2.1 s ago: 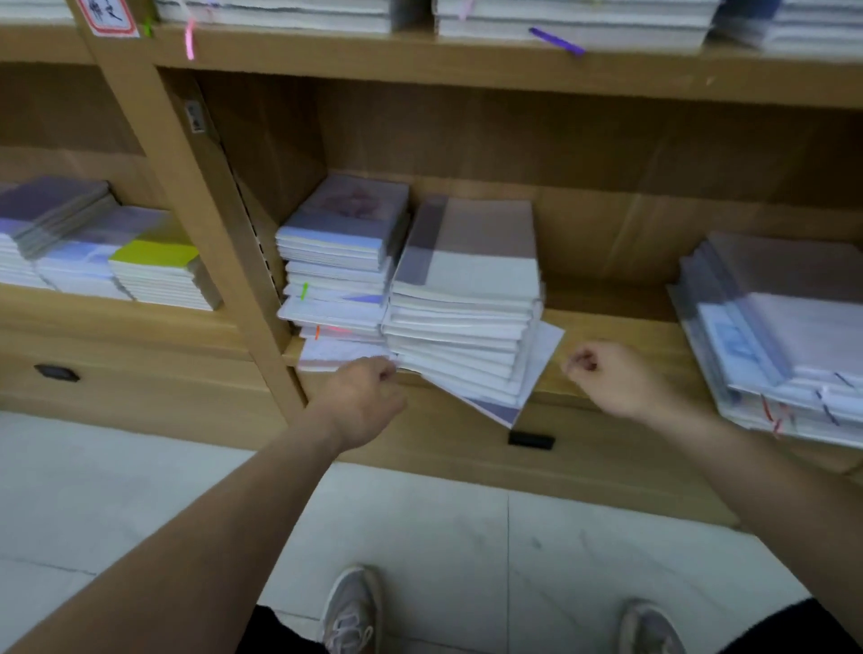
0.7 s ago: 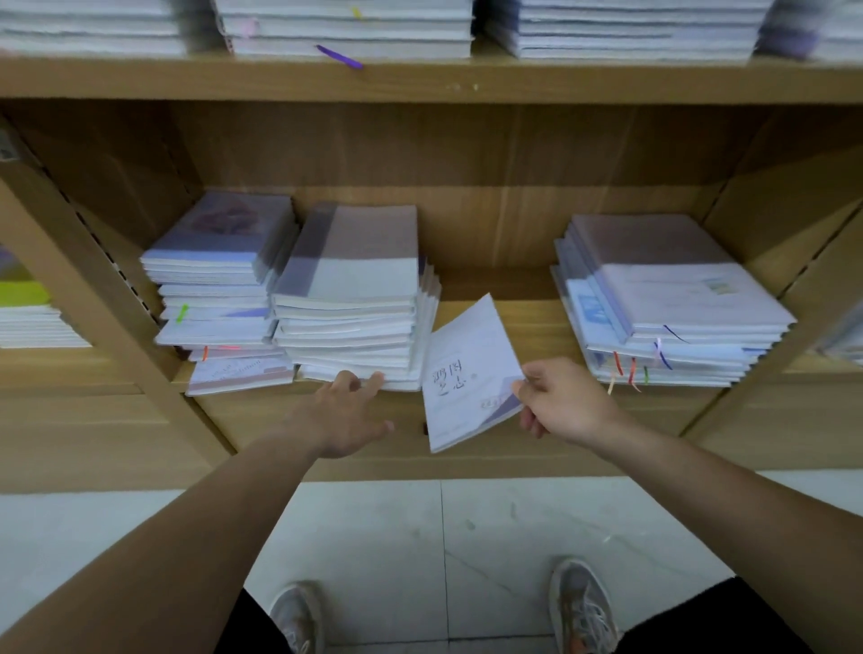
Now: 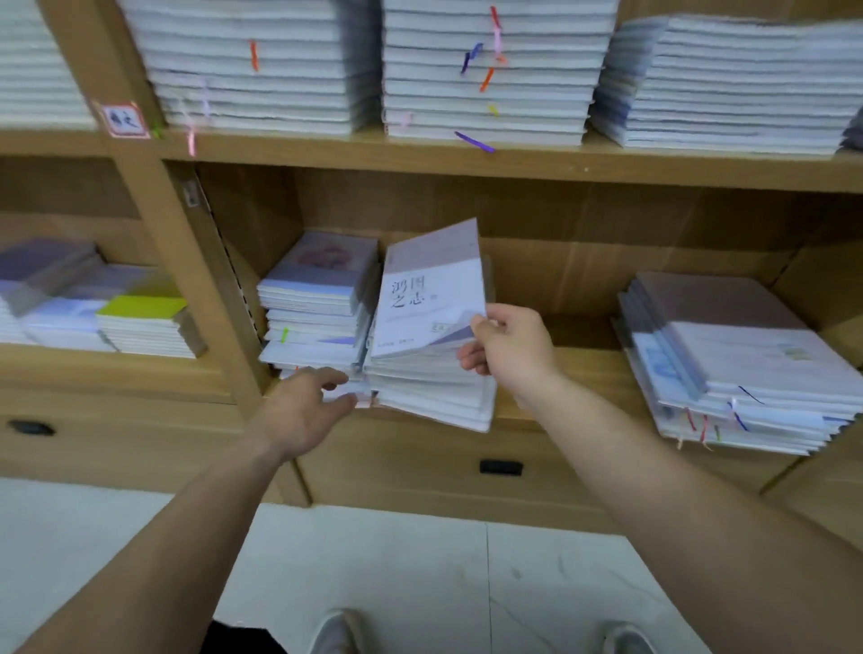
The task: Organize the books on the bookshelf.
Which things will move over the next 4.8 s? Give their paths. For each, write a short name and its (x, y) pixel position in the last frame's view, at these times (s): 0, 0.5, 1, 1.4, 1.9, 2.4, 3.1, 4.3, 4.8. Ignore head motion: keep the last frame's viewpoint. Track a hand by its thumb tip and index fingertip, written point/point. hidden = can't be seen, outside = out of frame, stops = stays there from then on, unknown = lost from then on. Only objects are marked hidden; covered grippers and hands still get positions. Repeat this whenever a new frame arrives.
thin white notebook with Chinese title: (430, 293) (333, 260) (316, 260) stops
stack of white notebooks with grey spine stripe: (438, 382) (438, 382) (438, 382) (438, 382) (443, 321) (447, 321) (478, 331) (500, 340) (500, 338)
left hand: (356, 395)/(347, 378) (309, 390)/(303, 373) (341, 380)/(332, 366) (384, 375)/(349, 348) (393, 320)/(368, 326) (406, 324)/(380, 309) (440, 384)/(423, 364) (430, 440)/(444, 403) (472, 386)/(435, 329)
right hand: (480, 316)/(472, 308) (335, 275)/(346, 288) (366, 289)/(372, 302) (511, 374)/(528, 355) (473, 319)/(476, 315) (484, 323)/(473, 336) (497, 391)/(507, 372) (519, 428)/(534, 393) (536, 383)/(579, 325)

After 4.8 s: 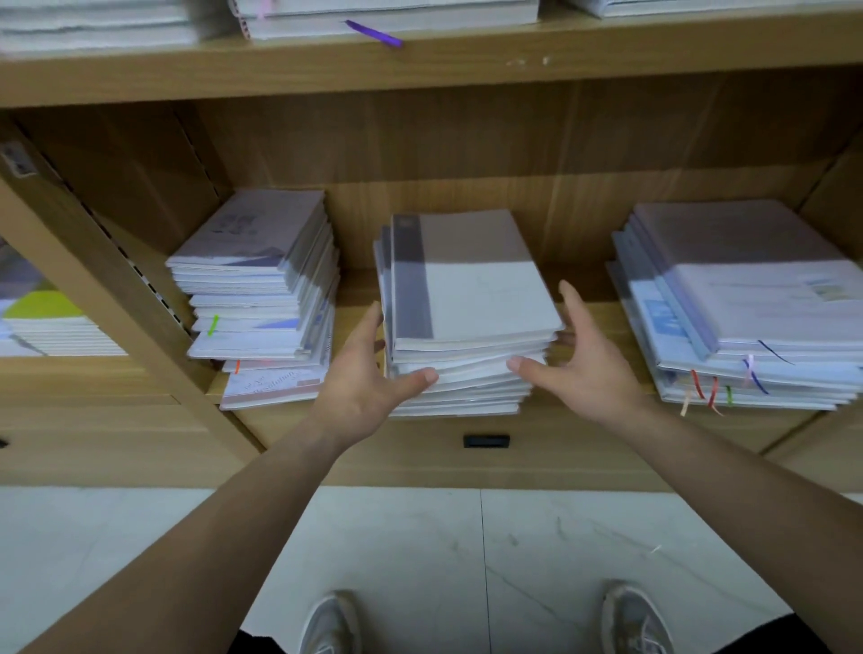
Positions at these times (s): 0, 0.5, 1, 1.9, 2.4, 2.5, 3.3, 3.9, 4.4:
stack of hardcover notebooks with ribbon bookmarks: (735, 299) (735, 299) (735, 299) (690, 299) (698, 299) (694, 299) (665, 310) (628, 300) (625, 292)
left hand: (433, 371)/(387, 304) (428, 371)/(395, 306) (414, 351)/(376, 300) (749, 362)/(671, 314) (752, 356)/(721, 308) (750, 369)/(705, 314) (680, 412)/(655, 385) (650, 406)/(614, 364) (615, 387)/(587, 365)
right hand: (509, 362)/(561, 283) (500, 341)/(540, 280) (577, 367)/(592, 319) (850, 367)/outside (849, 365)/outside (843, 387)/outside (796, 445)/(789, 393) (756, 413)/(765, 382) (739, 391)/(756, 377)

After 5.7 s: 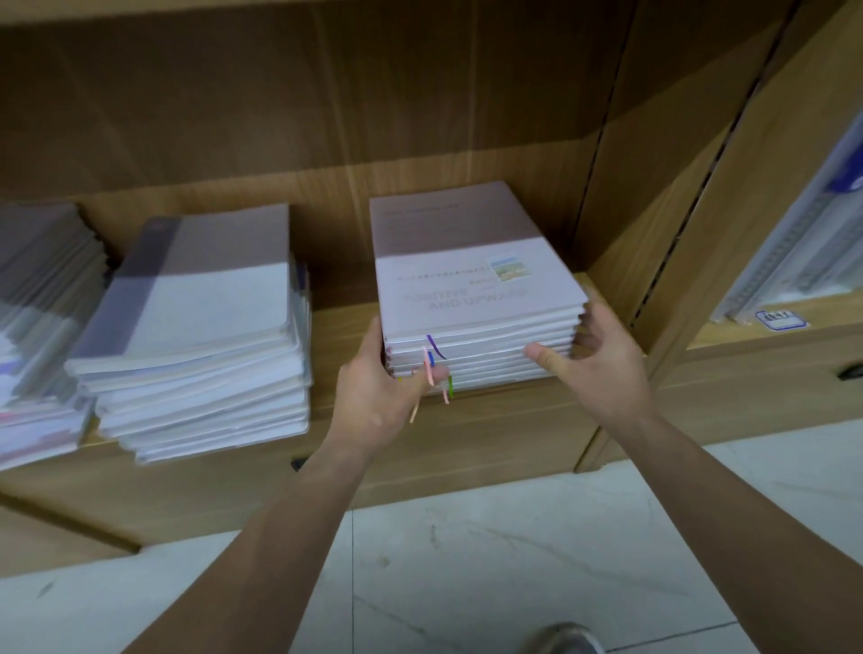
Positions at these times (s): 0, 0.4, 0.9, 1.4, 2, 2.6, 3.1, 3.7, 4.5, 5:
stack of hardcover notebooks with ribbon bookmarks: (475, 281) (474, 278) (471, 277) (473, 279) (473, 279) (506, 286) (574, 288) (562, 280) (553, 272) (555, 274)
left hand: (438, 362)/(409, 318) (440, 356)/(412, 306) (442, 325)/(412, 281) (422, 308)/(408, 284) (439, 380)/(416, 330) (469, 399)/(449, 338) (526, 402)/(520, 337) (515, 395)/(485, 330) (509, 375)/(478, 317) (506, 375)/(474, 316)
right hand: (529, 349)/(557, 296) (528, 337)/(558, 282) (536, 298)/(560, 259) (532, 292)/(556, 256) (527, 378)/(543, 325) (560, 383)/(575, 331) (633, 373)/(649, 331) (636, 373)/(650, 351) (621, 351)/(647, 365) (621, 351)/(650, 365)

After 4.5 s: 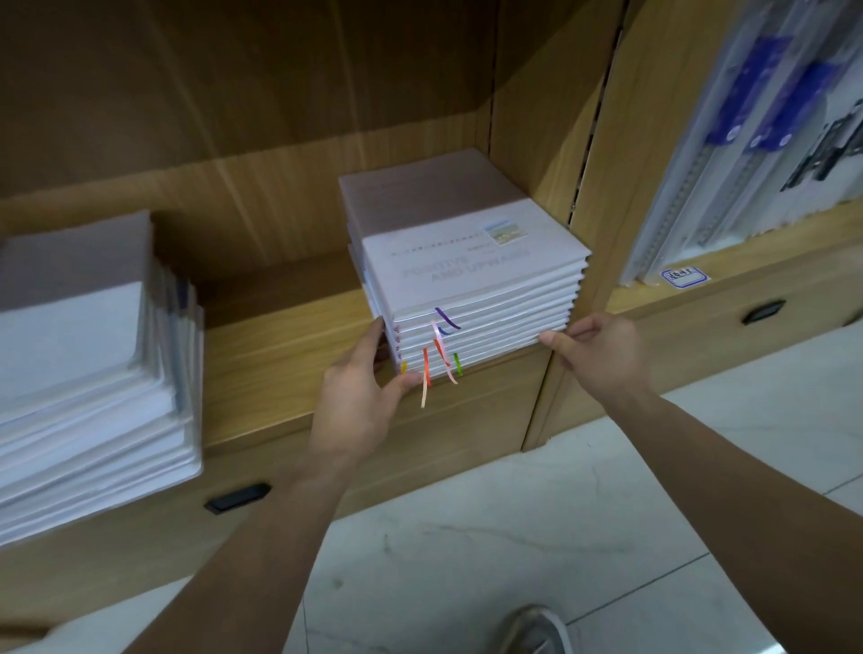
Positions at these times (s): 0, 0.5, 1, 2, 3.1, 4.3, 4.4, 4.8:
stack of white notebooks with grey spine stripe: (88, 371) (88, 371) (88, 371) (88, 371) (88, 371) (171, 347) (176, 348) (178, 343)
stack of hardcover notebooks with ribbon bookmarks: (458, 256) (462, 257) (460, 259) (461, 254) (456, 255) (393, 266) stops
left hand: (425, 373)/(386, 315) (424, 373)/(383, 313) (421, 373)/(387, 319) (447, 339)/(408, 293) (458, 293)/(390, 243) outside outside outside
right hand: (538, 330)/(565, 340) (539, 330)/(568, 339) (535, 329)/(563, 339) (546, 300)/(584, 299) (539, 248)/(581, 273) (24, 374)/(96, 298) (26, 369)/(110, 288) (24, 376)/(112, 281)

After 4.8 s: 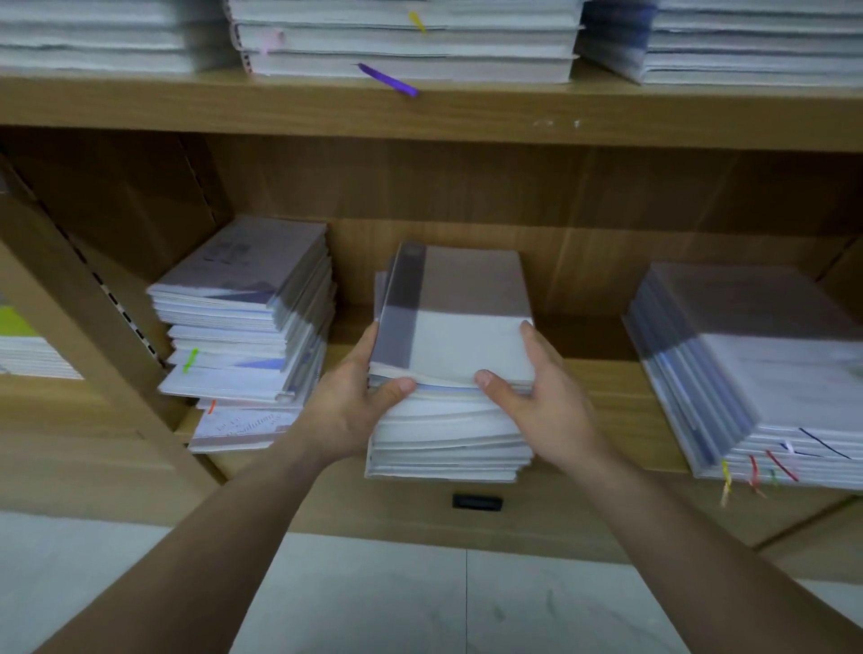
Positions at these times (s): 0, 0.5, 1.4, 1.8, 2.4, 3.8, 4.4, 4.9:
stack of white notebooks with grey spine stripe: (452, 351) (457, 347) (461, 344) (463, 340) (454, 325) (449, 329) stops
left hand: (412, 375)/(392, 315) (409, 479)/(387, 408) (394, 470)/(378, 408) (405, 458)/(378, 424) (405, 421)/(376, 416) (414, 417)/(385, 389) (411, 398)/(381, 373) (418, 389)/(374, 341)
right hand: (479, 371)/(525, 315) (493, 463)/(508, 421) (485, 475)/(513, 442) (486, 465)/(517, 466) (482, 431)/(521, 429) (471, 421)/(509, 418) (469, 402)/(528, 353) (464, 398)/(504, 355)

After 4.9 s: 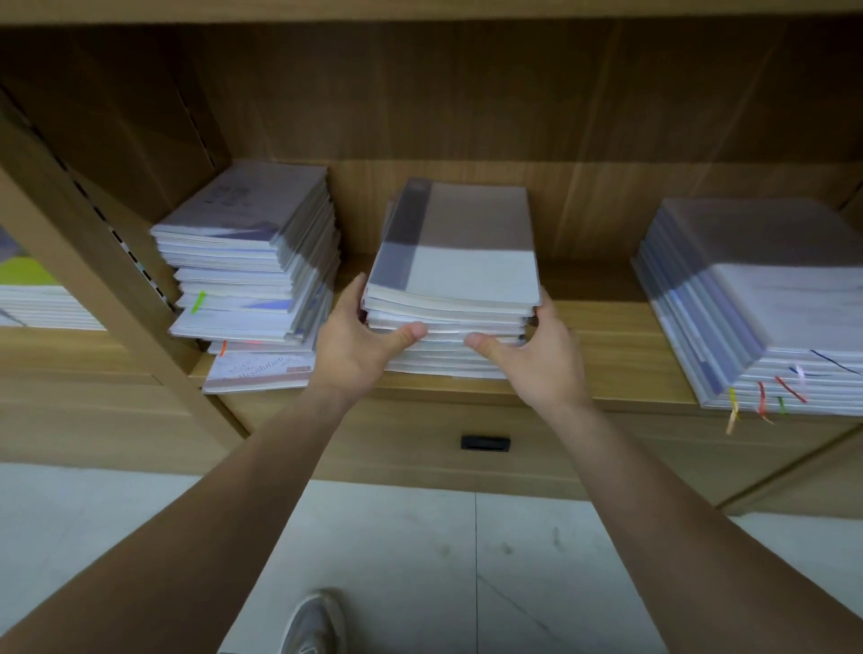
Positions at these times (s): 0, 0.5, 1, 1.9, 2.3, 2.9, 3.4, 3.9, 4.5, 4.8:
left hand: (425, 322)/(379, 279) (397, 263)/(403, 266) (411, 282)/(410, 263) (421, 286)/(406, 258) (411, 314)/(393, 302) (424, 339)/(393, 301) (416, 344)/(393, 304) (408, 340)/(391, 322) (427, 314)/(396, 292) (402, 270)/(393, 267)
right hand: (471, 330)/(510, 289) (509, 294)/(513, 268) (498, 283)/(512, 256) (498, 288)/(515, 259) (497, 313)/(523, 263) (487, 333)/(513, 286) (485, 335)/(503, 317) (490, 342)/(501, 331) (503, 311)/(538, 274) (510, 283)/(506, 261)

